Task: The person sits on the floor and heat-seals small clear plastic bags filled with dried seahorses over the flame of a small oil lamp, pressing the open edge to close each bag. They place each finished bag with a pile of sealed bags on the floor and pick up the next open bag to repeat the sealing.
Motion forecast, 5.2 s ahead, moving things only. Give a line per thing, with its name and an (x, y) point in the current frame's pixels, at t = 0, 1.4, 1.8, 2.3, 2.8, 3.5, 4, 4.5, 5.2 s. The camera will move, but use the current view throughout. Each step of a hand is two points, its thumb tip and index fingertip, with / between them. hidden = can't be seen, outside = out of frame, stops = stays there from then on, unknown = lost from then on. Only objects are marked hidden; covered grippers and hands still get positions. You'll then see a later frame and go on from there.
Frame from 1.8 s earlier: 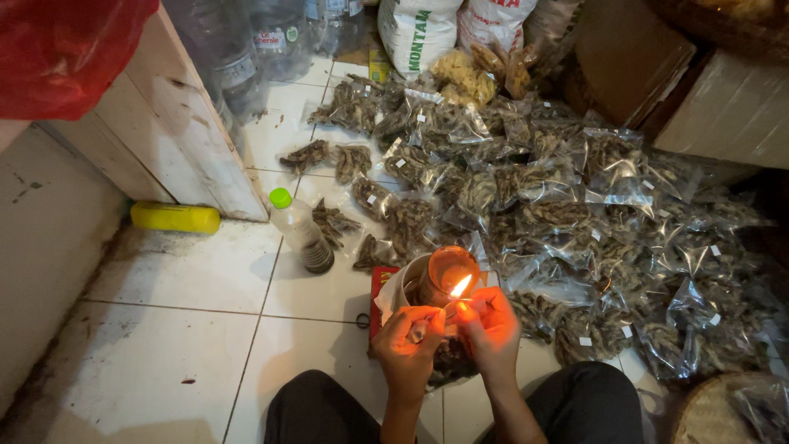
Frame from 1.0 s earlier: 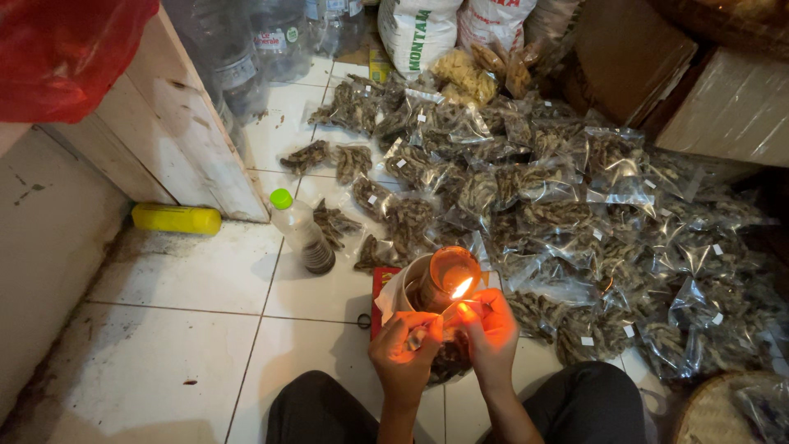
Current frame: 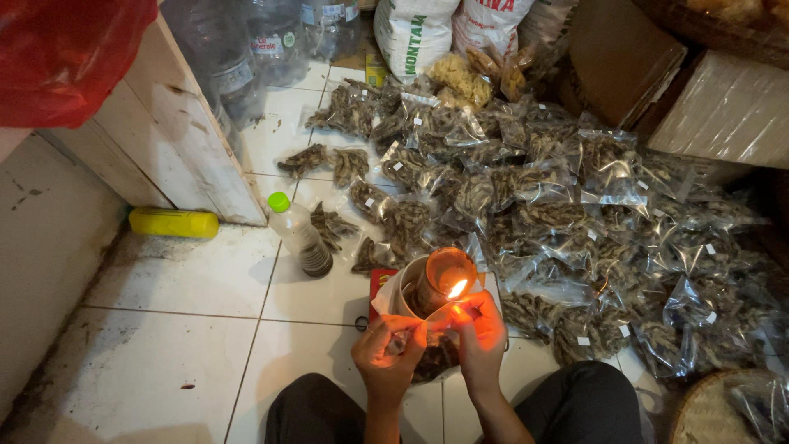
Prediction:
clear bag of dried seahorses: (436, 353) (452, 368) (457, 362) (462, 345) (465, 344) (469, 344) (471, 342) (468, 340) (453, 338)
left hand: (423, 324)/(414, 323) (453, 342)/(445, 340) (443, 336)/(439, 325) (439, 315)/(435, 312) (441, 315)/(438, 313) (447, 314)/(438, 312) (447, 313)/(436, 312) (451, 315)/(438, 311) (428, 313)/(419, 312)
right hand: (460, 310)/(457, 309) (495, 333)/(493, 323) (478, 324)/(470, 325) (484, 308)/(475, 307) (488, 307)/(480, 305) (498, 309)/(491, 305) (501, 311)/(493, 307) (510, 313)/(503, 312) (495, 313)/(487, 312)

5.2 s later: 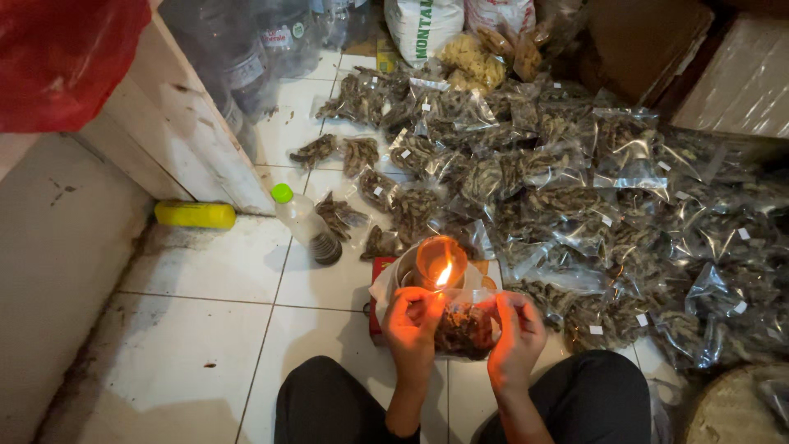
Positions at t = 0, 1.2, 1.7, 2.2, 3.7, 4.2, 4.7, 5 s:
clear bag of dried seahorses: (465, 326) (442, 324) (448, 324) (453, 325) hidden hidden hidden hidden
clear bag of dried seahorses: hidden hidden hidden hidden hidden hidden (705, 319) (499, 371)
left hand: (439, 300)/(431, 299) (411, 299)/(408, 295) (417, 295)/(413, 293) (426, 301)/(423, 300) (397, 314)/(397, 310) (407, 312)/(408, 309) (495, 352)/(485, 331) (520, 401)/(495, 313)
right hand: (508, 301)/(500, 300) (484, 302)/(477, 300) (491, 304)/(485, 304) (499, 306)/(510, 296) (715, 332)/(764, 320) unknown

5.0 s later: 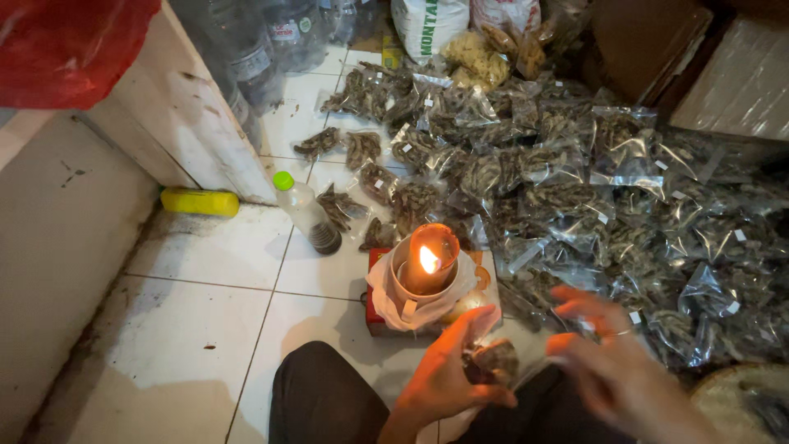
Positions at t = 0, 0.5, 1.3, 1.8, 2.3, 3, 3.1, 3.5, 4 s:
clear bag of dried seahorses: (492, 364) (491, 392) (505, 388) (512, 388) (503, 395) (465, 370) (462, 361) (460, 379) (463, 382)
left hand: (511, 393)/(490, 307) (492, 388)/(490, 365) (472, 381)/(504, 340) (478, 382)/(503, 344) (476, 365)/(480, 360) (436, 386)/(457, 321) (473, 363)/(455, 320) (442, 329)/(445, 321) (421, 334)/(436, 322)
right hand: (561, 357)/(555, 346) (556, 325)/(522, 298) (519, 377)/(508, 368) (524, 374)/(519, 365) (513, 357)/(481, 329) (499, 338)/(495, 334) (493, 334)/(491, 327) (504, 327)/(491, 324) (508, 326)/(494, 313)

